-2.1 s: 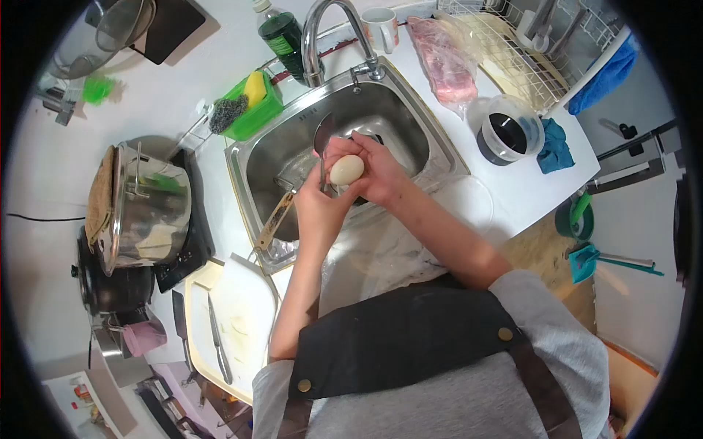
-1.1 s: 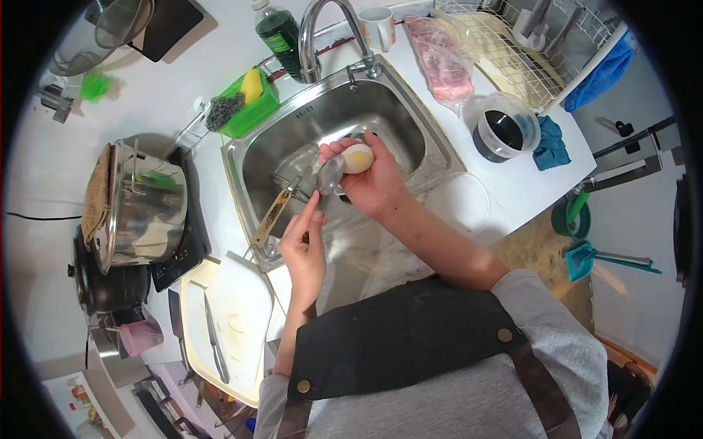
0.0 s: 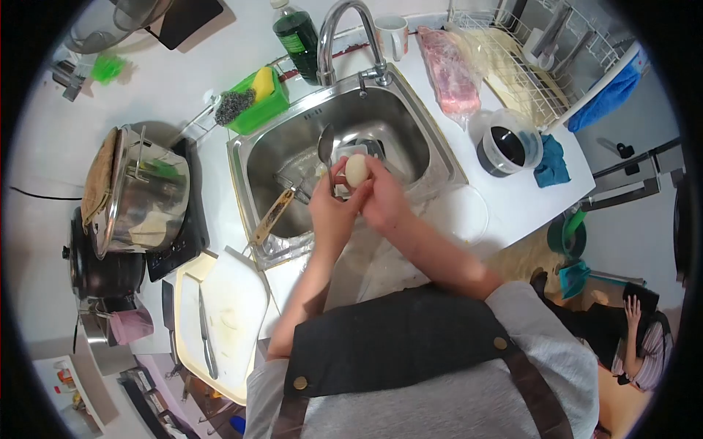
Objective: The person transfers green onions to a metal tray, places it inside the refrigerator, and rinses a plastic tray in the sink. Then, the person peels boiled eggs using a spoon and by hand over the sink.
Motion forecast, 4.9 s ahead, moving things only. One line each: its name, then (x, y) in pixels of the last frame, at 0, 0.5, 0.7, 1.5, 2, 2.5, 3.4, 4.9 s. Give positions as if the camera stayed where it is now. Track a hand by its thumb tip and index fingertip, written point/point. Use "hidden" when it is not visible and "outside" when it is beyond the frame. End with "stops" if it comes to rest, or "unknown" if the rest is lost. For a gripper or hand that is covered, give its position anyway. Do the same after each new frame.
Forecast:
metal spoon: (327, 160) (313, 147) (300, 150) (305, 147) (311, 145) (295, 150) (321, 179) (314, 167)
boiled egg: (356, 170) (318, 152) (304, 162) (311, 154) (317, 154) (303, 161) (332, 150) (334, 164)
left hand: (366, 183)/(345, 162) (342, 156)/(348, 155) (328, 150)/(332, 149) (331, 140)/(332, 142) (340, 144)/(336, 140) (321, 155)/(313, 157) (326, 201)/(319, 183) (312, 178)/(313, 170)
right hand: (369, 157)/(353, 155) (366, 118)/(362, 117) (378, 82)/(375, 86) (348, 111)/(345, 114) (366, 112)/(355, 91) (329, 147)/(312, 152) (347, 135)/(334, 135) (348, 136)/(330, 145)

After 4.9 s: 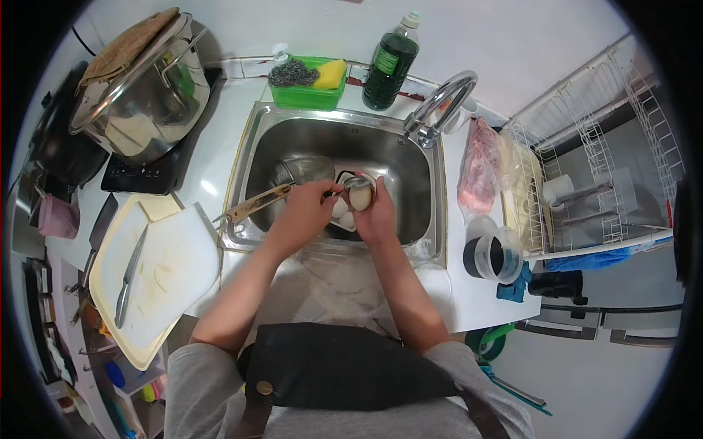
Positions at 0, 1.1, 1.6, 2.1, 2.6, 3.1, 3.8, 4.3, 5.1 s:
metal spoon: (343, 189) (348, 195) (341, 194) (330, 192) (383, 180) (369, 157) (357, 167) (356, 196) (358, 192)
boiled egg: (360, 196) (511, 251) (501, 253) stops
boiled egg: hidden hidden hidden (360, 186) (394, 191) (396, 191) (392, 186) (387, 189) (380, 197)
left hand: (335, 198)/(339, 189) (332, 211)/(335, 202) (326, 209)/(334, 200) (314, 207)/(324, 194) (360, 201)/(374, 181) (343, 180)/(352, 158) (326, 195)/(341, 171) (326, 218)/(350, 197) (331, 214)/(349, 194)
right hand: (381, 176)/(360, 174) (504, 251)/(508, 243) (362, 205)/(359, 198) (355, 199)/(365, 180) (382, 198)/(398, 179) (381, 198)/(391, 178) (379, 191)/(390, 168) (378, 193)/(383, 173) (367, 200)/(387, 177)

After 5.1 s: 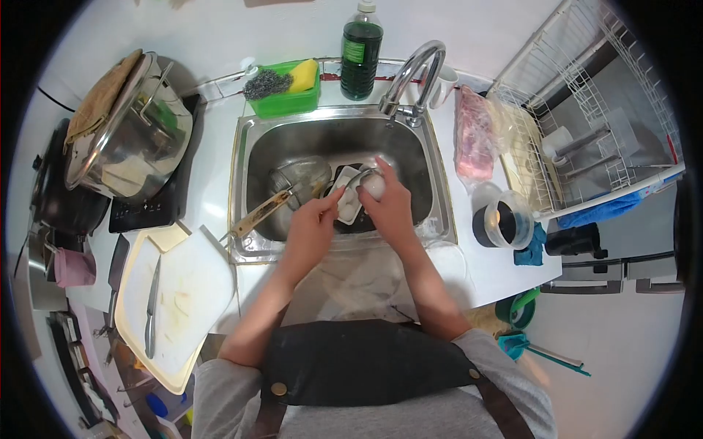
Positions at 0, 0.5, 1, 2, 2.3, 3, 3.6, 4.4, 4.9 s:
metal spoon: (349, 184) (342, 198) (349, 194) (338, 197) (340, 199) (340, 195) (334, 205) (338, 205) (340, 196)
boiled egg: (373, 184) (377, 180) (372, 186) (372, 191) (368, 186) (362, 194) (370, 194) (363, 197) (365, 206)
left hand: (328, 211)/(341, 188) (326, 222)/(337, 198) (334, 222)/(346, 196) (324, 219)/(330, 201) (324, 226)/(331, 203) (326, 220)/(336, 197) (320, 229)/(326, 209) (323, 229)/(332, 206) (328, 213)/(332, 201)
right hand: (361, 191)/(377, 164) (368, 186)/(377, 163) (363, 193)/(370, 166) (359, 201)/(375, 168) (357, 195)/(366, 169) (356, 206)/(362, 172) (368, 205)/(372, 182) (368, 187)/(353, 184) (358, 210)/(362, 173)

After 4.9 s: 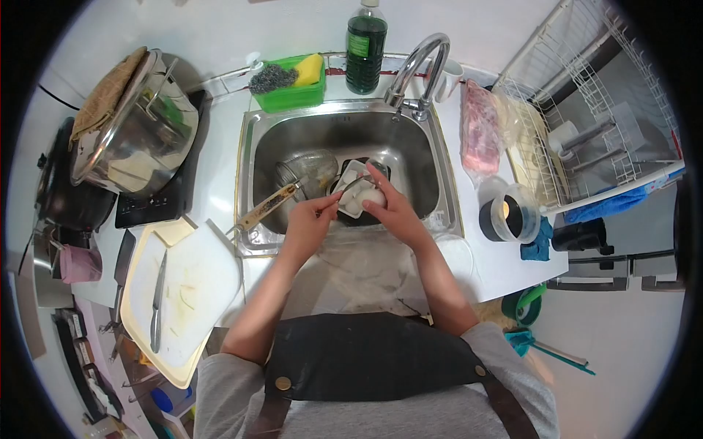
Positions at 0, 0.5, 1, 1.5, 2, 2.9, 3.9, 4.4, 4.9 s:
metal spoon: (346, 189) (326, 170) (341, 196) (344, 199) (346, 197) (346, 188) (347, 170) (342, 203) (346, 205)
boiled egg: (371, 199) (358, 193) (380, 185) (374, 190) (368, 197) (363, 199) (380, 189) (382, 191) (374, 203)
left hand: (334, 205)/(338, 193) (364, 195)/(360, 182) (323, 215)/(332, 187) (328, 220)/(337, 197) (331, 212)/(337, 194) (334, 198)/(338, 190) (339, 202)/(338, 177) (316, 224)/(325, 200) (323, 226)/(332, 209)
right hand: (364, 202)/(369, 165) (358, 203)/(379, 158) (397, 179)/(384, 167) (388, 180)/(372, 170) (377, 179)/(357, 180) (371, 190)/(365, 171) (396, 180)/(377, 172) (403, 169)/(373, 173) (384, 175)/(354, 189)

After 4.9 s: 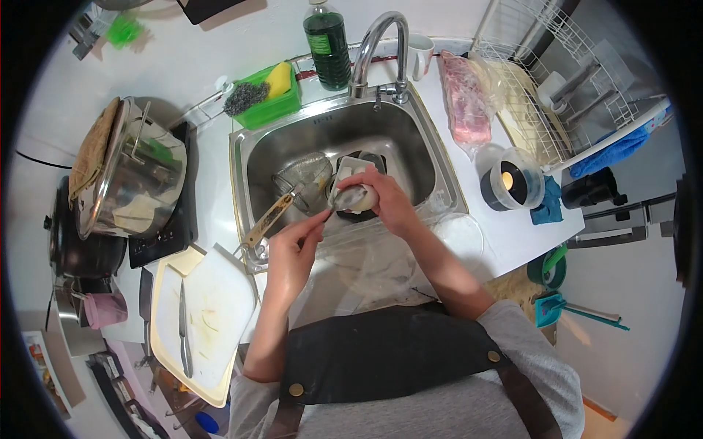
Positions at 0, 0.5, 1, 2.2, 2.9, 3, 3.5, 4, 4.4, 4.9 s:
metal spoon: (336, 205) (341, 194) (340, 199) (337, 203) (349, 205) (349, 204) (348, 203) (328, 168) (331, 153) (336, 153)
boiled egg: (364, 198) (360, 189) (359, 190) (371, 192) (365, 199) (364, 199) (360, 197) (348, 193) (344, 183) (343, 184)
left hand: (318, 231)/(323, 213) (324, 218)/(328, 204) (328, 213)/(332, 203) (322, 223)/(326, 208) (332, 219)/(337, 209) (332, 217)/(340, 207) (335, 216)/(339, 207) (352, 209)/(337, 183) (358, 190)/(346, 174) (356, 186)/(343, 173)
right hand: (368, 168)/(342, 188) (378, 170)/(356, 172) (374, 174)/(355, 172) (380, 174)/(358, 167) (370, 166)/(345, 185) (366, 165)/(345, 185) (366, 166)/(341, 181) (361, 162)/(331, 174) (363, 162)/(350, 159) (356, 171)/(353, 176)

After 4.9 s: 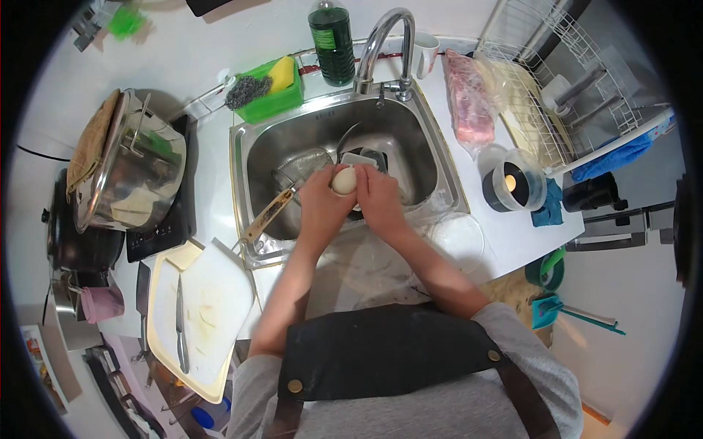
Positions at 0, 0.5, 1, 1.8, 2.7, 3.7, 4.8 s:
metal spoon: (338, 149) (337, 146) (319, 144) (301, 153) (324, 114) (335, 158) (348, 187)
boiled egg: (345, 181) (346, 179) (338, 171) (318, 179) (340, 136) (378, 158) (364, 164)
left hand: (358, 184)/(345, 170) (357, 183)/(344, 167) (353, 178)/(343, 166) (335, 184)/(323, 174) (357, 142)/(347, 141) (332, 183)/(332, 169) (343, 213)/(341, 198)
right hand: (359, 168)/(356, 173) (365, 165)/(365, 170) (369, 154)/(355, 164) (357, 185)/(357, 182) (363, 124)/(361, 118) (393, 144)/(375, 142) (375, 147)/(357, 151)

